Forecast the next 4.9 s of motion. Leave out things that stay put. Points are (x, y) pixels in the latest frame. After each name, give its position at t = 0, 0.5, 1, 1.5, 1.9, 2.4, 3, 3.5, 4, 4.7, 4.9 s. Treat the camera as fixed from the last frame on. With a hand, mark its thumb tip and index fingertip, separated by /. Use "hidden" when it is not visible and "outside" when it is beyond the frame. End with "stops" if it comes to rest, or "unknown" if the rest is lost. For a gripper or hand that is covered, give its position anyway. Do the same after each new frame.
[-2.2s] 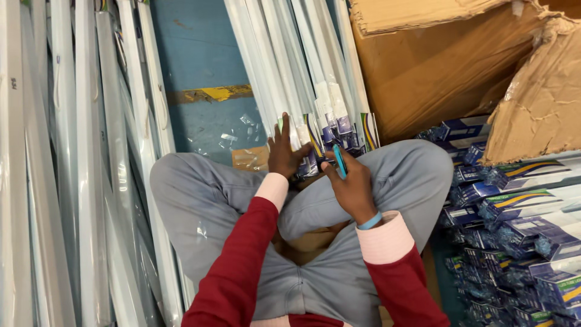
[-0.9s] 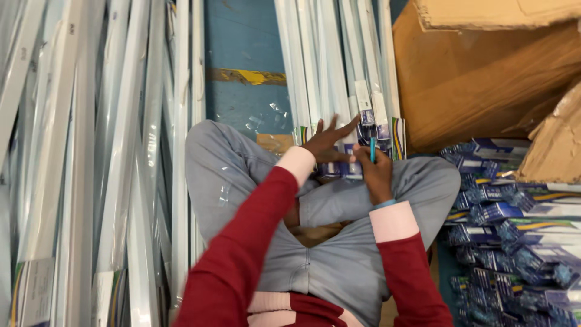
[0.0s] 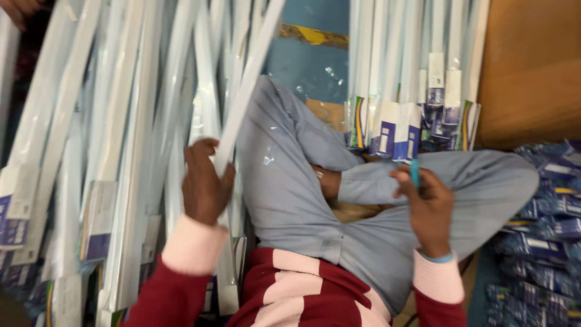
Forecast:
blue utility knife: (415, 174) (363, 173) (373, 207) (353, 210) (330, 207) (340, 210) (336, 205) (351, 193) (350, 189) (331, 199) (330, 198)
white tube light in plastic sleeve: (227, 145) (333, 190) (329, 189) (323, 195) (318, 197) (322, 196) stops
left hand: (233, 166)/(215, 143) (315, 231)/(301, 191) (329, 210)/(323, 178) (320, 208)/(321, 187) stops
right hand: (400, 174)/(398, 169) (342, 169)/(338, 158) (371, 208)/(357, 205) (351, 212)/(353, 201) (330, 209)/(331, 199) (341, 212)/(341, 201) (336, 208)/(336, 198) (347, 197)/(347, 185) (348, 192)/(349, 181) (339, 201)/(332, 194) (341, 201)/(332, 193)

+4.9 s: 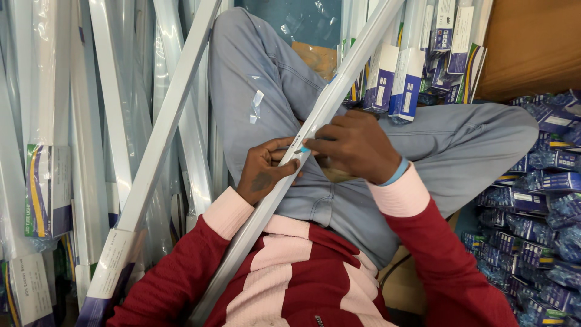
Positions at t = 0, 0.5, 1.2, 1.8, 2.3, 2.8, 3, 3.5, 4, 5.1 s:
blue utility knife: (307, 150) (322, 129) (319, 150) (364, 128) (335, 113) (332, 127) (334, 127) (319, 156) (328, 125) (346, 103)
white tube light in plastic sleeve: (300, 145) (302, 146) (302, 148) (308, 136) (312, 133) (309, 135) (308, 135) (293, 155) (299, 152) (314, 131)
left hand: (298, 162)/(300, 141) (299, 163)/(299, 142) (299, 163)/(301, 142) (307, 141)/(301, 120) (307, 133)/(304, 132) (309, 128)/(298, 133) (299, 116)/(292, 111) (317, 132)/(317, 108) (311, 133)/(314, 114) (314, 125)/(316, 116)
right hand: (319, 153)/(309, 144) (334, 129)/(320, 126) (328, 151)/(320, 144) (348, 128)/(350, 117) (312, 121)/(334, 103) (316, 120)/(319, 118) (317, 119)/(321, 117) (315, 158)/(309, 155) (334, 127)/(332, 122) (324, 104)/(358, 77)

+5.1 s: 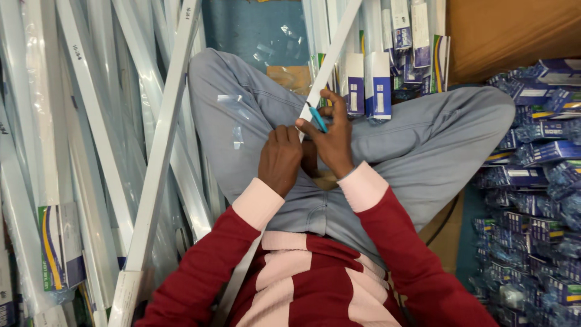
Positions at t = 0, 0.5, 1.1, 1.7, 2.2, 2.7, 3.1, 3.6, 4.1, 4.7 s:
blue utility knife: (318, 118) (316, 121) (321, 143) (314, 77) outside (377, 70) (339, 146) (306, 180) (302, 203) (297, 219)
white tube light in plastic sleeve: (292, 150) (296, 155) (309, 139) (306, 45) outside (374, 90) stops
white tube light in plastic sleeve: (163, 136) (163, 136) (163, 136) (165, 98) (166, 80) (218, 82) (277, 159) (285, 184) (277, 187) (277, 184)
left hand: (292, 144)/(292, 136) (297, 138)/(287, 140) (288, 136)/(282, 128) outside (184, 105)/(162, 95) (234, 129)/(214, 99) (278, 185)/(266, 161) (276, 165)/(296, 175) (289, 142)/(297, 148) (291, 141)/(299, 147)
right hand: (297, 124)/(323, 92) (300, 124)/(324, 96) (305, 136)/(305, 118) (282, 83)/(294, 63) outside (375, 80)/(380, 56) (318, 141)/(316, 131) (294, 183)/(290, 178) (305, 207)/(300, 193) (307, 215)/(298, 212)

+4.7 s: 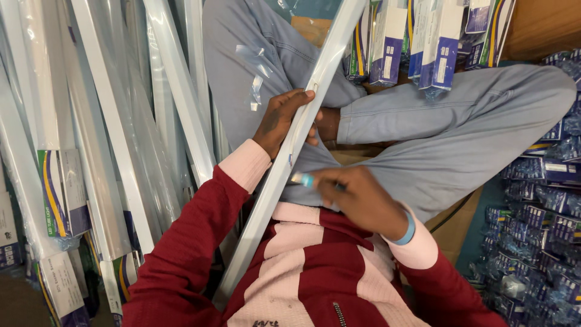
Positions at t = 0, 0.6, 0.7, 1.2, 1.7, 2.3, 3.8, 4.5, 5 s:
blue utility knife: (309, 181) (317, 121) (320, 120) (318, 120) (318, 118) (318, 120) (297, 127) (307, 100) (298, 119)
white tube light in plastic sleeve: (295, 138) (287, 141) (288, 140) (288, 139) (289, 138) (288, 137) (278, 130) stops
left hand: (310, 94)/(317, 103) (287, 161)/(285, 138) (285, 160)/(283, 140) (267, 147)/(272, 142) (277, 157)/(273, 148) (272, 153)/(265, 151) (281, 132)/(287, 123) stops
right hand: (320, 178)/(309, 174) (290, 126)/(309, 109) (290, 125)/(312, 107) (291, 125)/(310, 108) (293, 122)/(309, 110) (289, 124)/(309, 104) (301, 133)/(299, 120) (309, 107)/(310, 95) (310, 119)/(297, 113)

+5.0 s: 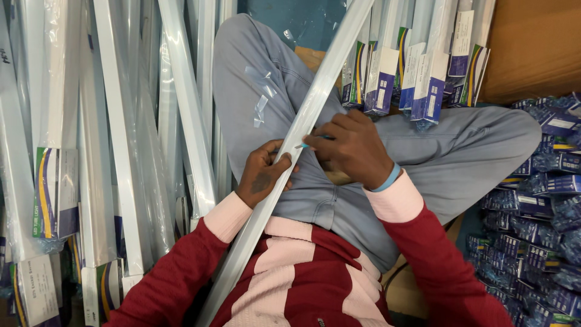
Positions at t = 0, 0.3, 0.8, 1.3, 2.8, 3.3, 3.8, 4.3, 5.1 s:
blue utility knife: (308, 145) (313, 138) (337, 99) (322, 134) (346, 131) (349, 136) (350, 149) (350, 62) (384, 29)
white tube light in plastic sleeve: (290, 151) (290, 151) (290, 152) (291, 151) (330, 134) (347, 133) (335, 130) outside outside
white tube light in plastic sleeve: (190, 118) (190, 118) (190, 118) (190, 118) (190, 118) (190, 118) (190, 118) (190, 118) (179, 62)
left hand: (290, 155)/(294, 146) (289, 155)/(294, 147) (289, 157)/(293, 146) (288, 155)/(294, 146) (306, 132)/(302, 132) (298, 99)/(287, 87) (299, 149)/(290, 119) outside (200, 93)/(181, 68)
right hand: (319, 146)/(307, 140) (316, 144)/(302, 140) (327, 107)/(314, 109) (323, 142)/(308, 141) (345, 135)/(345, 125) (348, 131)/(346, 133) (331, 145)/(327, 142) (316, 68)/(333, 33) (377, 38)/(397, 29)

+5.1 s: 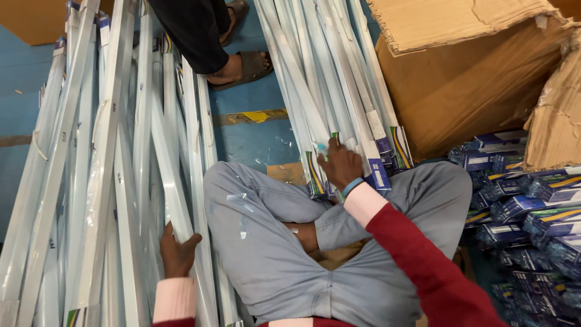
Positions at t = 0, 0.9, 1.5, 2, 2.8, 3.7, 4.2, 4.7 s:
blue utility knife: (322, 150) (344, 185) (303, 245) (310, 237) (328, 252) (311, 257) (326, 238) (329, 241)
white tube light in plastic sleeve: (301, 86) (328, 147) stops
white tube light in plastic sleeve: (180, 218) (199, 255) (223, 304) (245, 291) (285, 256) (291, 261) stops
left hand: (199, 234)/(182, 219) outside/(180, 295) (210, 290)/(233, 284) (248, 281)/(258, 270) (293, 252)/(291, 227) (284, 249)/(294, 242) stops
right hand: (320, 157)/(332, 147) (331, 189)/(335, 186) (290, 252)/(288, 248) (309, 244)/(297, 239) (322, 254)/(320, 239) (313, 266)/(311, 251) (324, 241)/(321, 228) (326, 242)/(324, 230)

